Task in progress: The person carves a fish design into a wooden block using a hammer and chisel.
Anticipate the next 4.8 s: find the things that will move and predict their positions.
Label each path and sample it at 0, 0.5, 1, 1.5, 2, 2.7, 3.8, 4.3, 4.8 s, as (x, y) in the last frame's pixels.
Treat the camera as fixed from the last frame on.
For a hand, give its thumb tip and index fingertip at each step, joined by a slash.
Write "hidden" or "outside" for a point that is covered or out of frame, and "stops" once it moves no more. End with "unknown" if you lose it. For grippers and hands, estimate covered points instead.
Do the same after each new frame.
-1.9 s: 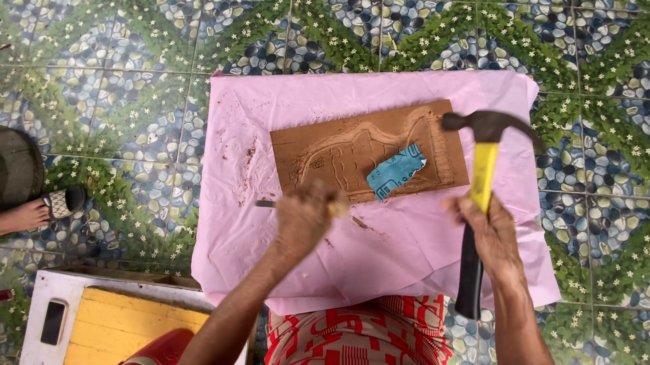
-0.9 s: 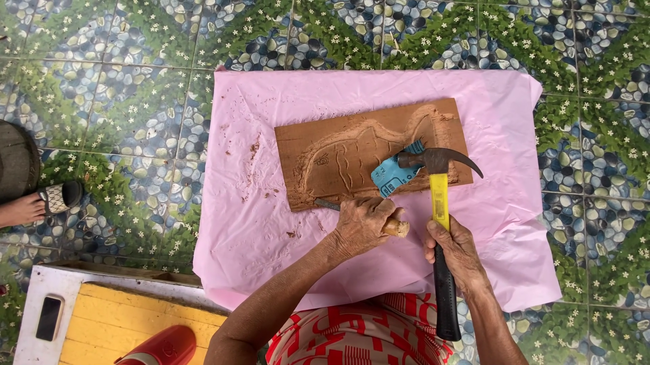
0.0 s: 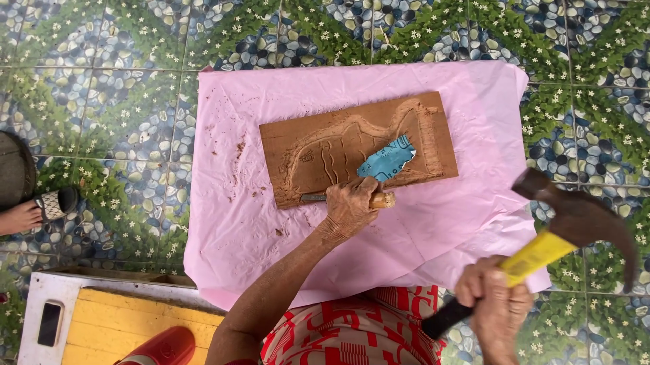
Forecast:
claw hammer with yellow and black handle: (528, 260) (529, 263) (536, 266) (542, 263) (542, 264) (444, 242) (478, 224) (432, 179) (472, 169)
wooden-handled chisel: (348, 199) (344, 197) (341, 196) (335, 195) (330, 195) (322, 190) (290, 181) (237, 181) (267, 165)
wooden block with carved fish: (359, 150) (359, 150) (359, 150) (359, 150) (359, 150) (359, 150) (359, 150) (324, 154) (358, 153)
left hand: (369, 191)/(373, 192) (366, 190)/(368, 189) (382, 185)/(362, 193) (369, 183)/(359, 187) (359, 181)/(351, 186) (362, 186)/(343, 181) (322, 156)/(308, 154) (260, 157)/(244, 151) (286, 159)/(276, 154)
right hand: (486, 270)/(484, 285) (488, 267)/(489, 282) (499, 267)/(500, 276) (509, 267)/(507, 274) (509, 269)/(512, 282) (440, 258)/(426, 254) (455, 236)/(453, 245) (417, 184)/(422, 179) (451, 175)/(456, 173)

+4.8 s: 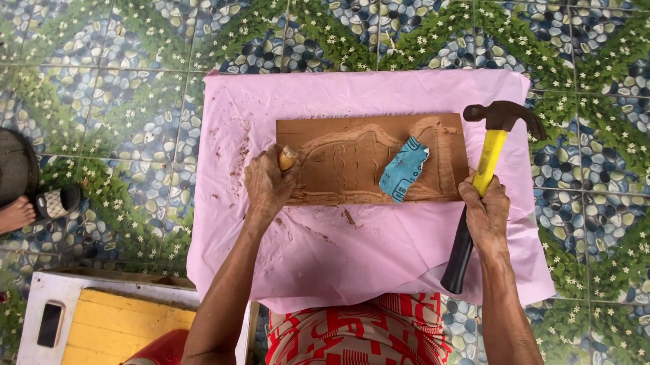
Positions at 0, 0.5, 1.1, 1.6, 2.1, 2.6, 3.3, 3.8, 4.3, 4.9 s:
claw hammer with yellow and black handle: (483, 177) (467, 231) (437, 238) (437, 237) (439, 240) (453, 270) (484, 265) (464, 265) (440, 261) (452, 255)
wooden-handled chisel: (278, 168) (331, 198) (363, 217) (360, 214) (362, 209) (358, 200) (351, 198) (344, 199) (339, 196) (302, 185)
left hand: (297, 163)/(287, 157) (370, 179)/(353, 185) (405, 208)/(387, 215) (399, 206)/(389, 212) (405, 205)/(387, 205) (388, 191)/(383, 192) (381, 186)/(375, 190) (382, 185)/(369, 186) (373, 183)/(365, 181) (335, 164)/(321, 157)
right hand: (462, 183)/(467, 181) (453, 241)/(447, 245) (425, 243)/(427, 250) (425, 243)/(428, 250) (428, 245)/(430, 258) (440, 282)/(437, 282) (466, 276)/(461, 274) (451, 276)/(446, 278) (428, 273)/(428, 275) (437, 259)/(442, 267)

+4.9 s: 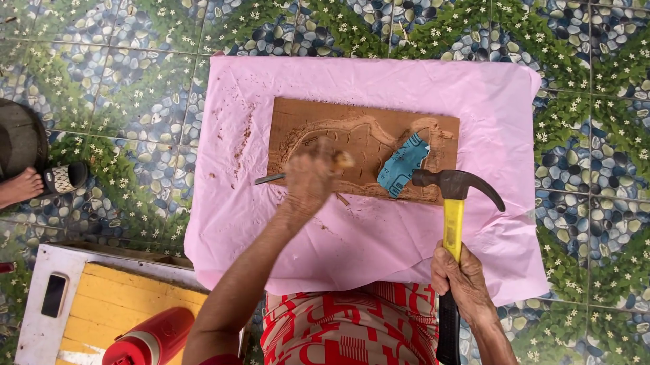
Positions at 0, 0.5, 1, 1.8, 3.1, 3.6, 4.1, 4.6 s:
claw hammer with yellow and black handle: (452, 246) (456, 233) (453, 228) (436, 238) (534, 265) (514, 258) (530, 258) (542, 256)
wooden-handled chisel: (305, 170) (248, 192) (251, 199) (352, 209) (354, 195) (350, 196) (347, 194) (344, 192)
left hand: (339, 151)/(325, 142) (269, 178)/(266, 161) (281, 190)/(273, 181) (388, 213)/(379, 207) (386, 181)/(368, 191) (380, 184)/(369, 186) (386, 193)/(365, 186) (374, 180)/(361, 185)
right hand: (436, 250)/(441, 258) (447, 235)/(440, 237) (440, 225)/(433, 232) (424, 237)/(420, 247) (505, 278)/(500, 284) (488, 273)/(487, 274) (499, 270)/(499, 282) (505, 264)/(509, 274)

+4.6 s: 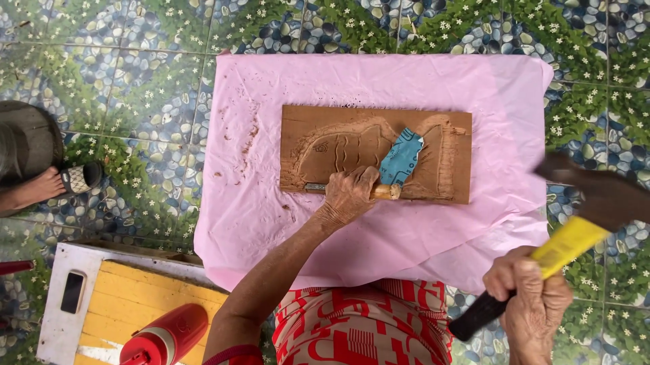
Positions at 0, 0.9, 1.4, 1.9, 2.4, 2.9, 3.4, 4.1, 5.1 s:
claw hammer with yellow and black handle: (557, 253) (470, 247) (453, 246) (436, 252) (434, 246) (430, 247) (481, 232) (427, 248) (491, 238)
wooden-handled chisel: (352, 190) (344, 186) (342, 187) (342, 187) (336, 184) (335, 184) (337, 182) (329, 184) (326, 176)
blue sandpaper scrap: (401, 157) (401, 157) (401, 157) (401, 157) (401, 157) (401, 157) (401, 157) (401, 157) (378, 156)
left hand: (383, 178)/(370, 182) (383, 205)/(362, 169) (378, 185)/(379, 179) (379, 177)/(372, 177) (379, 178)/(362, 170) (372, 171)/(365, 175) (375, 171)/(363, 171) (373, 172)/(357, 174) (362, 157)/(351, 150)
right hand: (518, 262)/(522, 272) (457, 257)/(451, 261) (439, 252)/(436, 256) (424, 261)/(419, 262) (425, 256)/(427, 265) (424, 259)/(417, 259) (467, 252)/(459, 247) (420, 259)/(415, 261) (472, 245)/(471, 252)

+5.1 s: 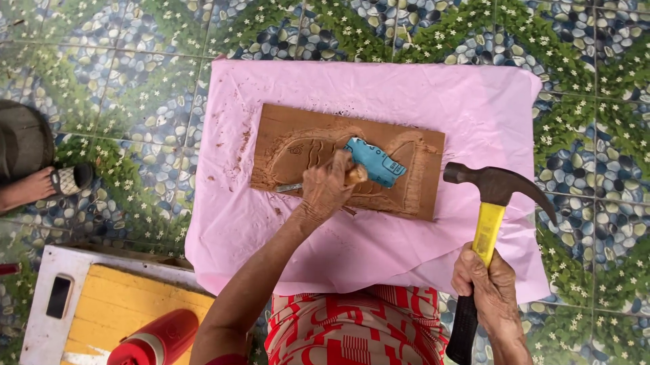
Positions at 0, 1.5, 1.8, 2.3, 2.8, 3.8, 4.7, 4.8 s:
claw hammer with yellow and black handle: (483, 245) (449, 245) (453, 226) (480, 208) (443, 248) (412, 232) stops
wooden-handled chisel: (322, 181) (236, 198) (238, 207) (257, 218) (291, 220) (274, 252) (264, 242) (266, 243)
wooden block with carved fish: (347, 160) (347, 160) (342, 162) (361, 162) stops
blue sandpaper scrap: (375, 162) (416, 145) stops
left hand: (358, 163)/(346, 156) (261, 188)/(250, 167) (260, 197)/(254, 175) (278, 204)/(280, 194) (328, 203)/(311, 202) (306, 251)/(294, 201) (303, 231)/(286, 187) (305, 232)/(286, 185)
right hand: (465, 252)/(464, 259) (438, 252)/(438, 257) (440, 226)/(436, 214) (465, 207)/(460, 194) (432, 258)/(424, 261) (403, 232)/(399, 240) stops

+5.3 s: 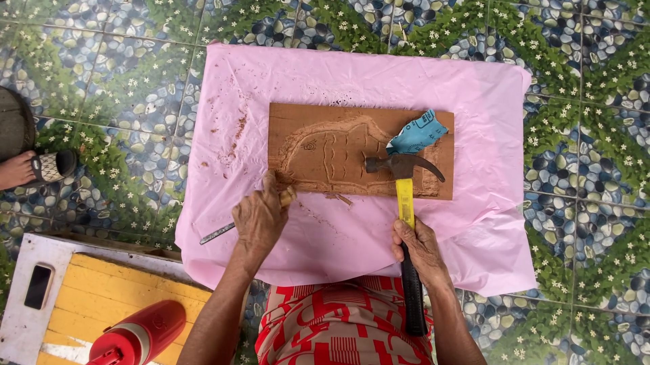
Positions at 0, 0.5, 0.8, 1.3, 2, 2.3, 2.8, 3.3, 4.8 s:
claw hammer with yellow and black handle: (406, 221) (406, 219) (409, 231) (445, 245) (441, 250) (431, 254) (420, 249) (418, 247) (421, 239)
wooden-handled chisel: (249, 219) (311, 214) (266, 212) (319, 221) (347, 205) (342, 200) (292, 267) (285, 285) (333, 239)
left hand: (281, 204)/(268, 181) (342, 210)/(341, 200) (295, 198)/(287, 192) (359, 210)/(344, 219) (385, 201)/(374, 206) (372, 195)/(369, 200) (335, 266)/(321, 267) (288, 286)/(292, 266) (374, 233)/(341, 244)
right hand: (397, 220)/(392, 230) (396, 218)/(393, 232) (400, 241)/(396, 247) (437, 255)/(430, 249) (430, 253)/(426, 257) (420, 259)/(415, 258) (412, 261)/(409, 263) (410, 258)/(408, 264) (412, 242)/(414, 252)

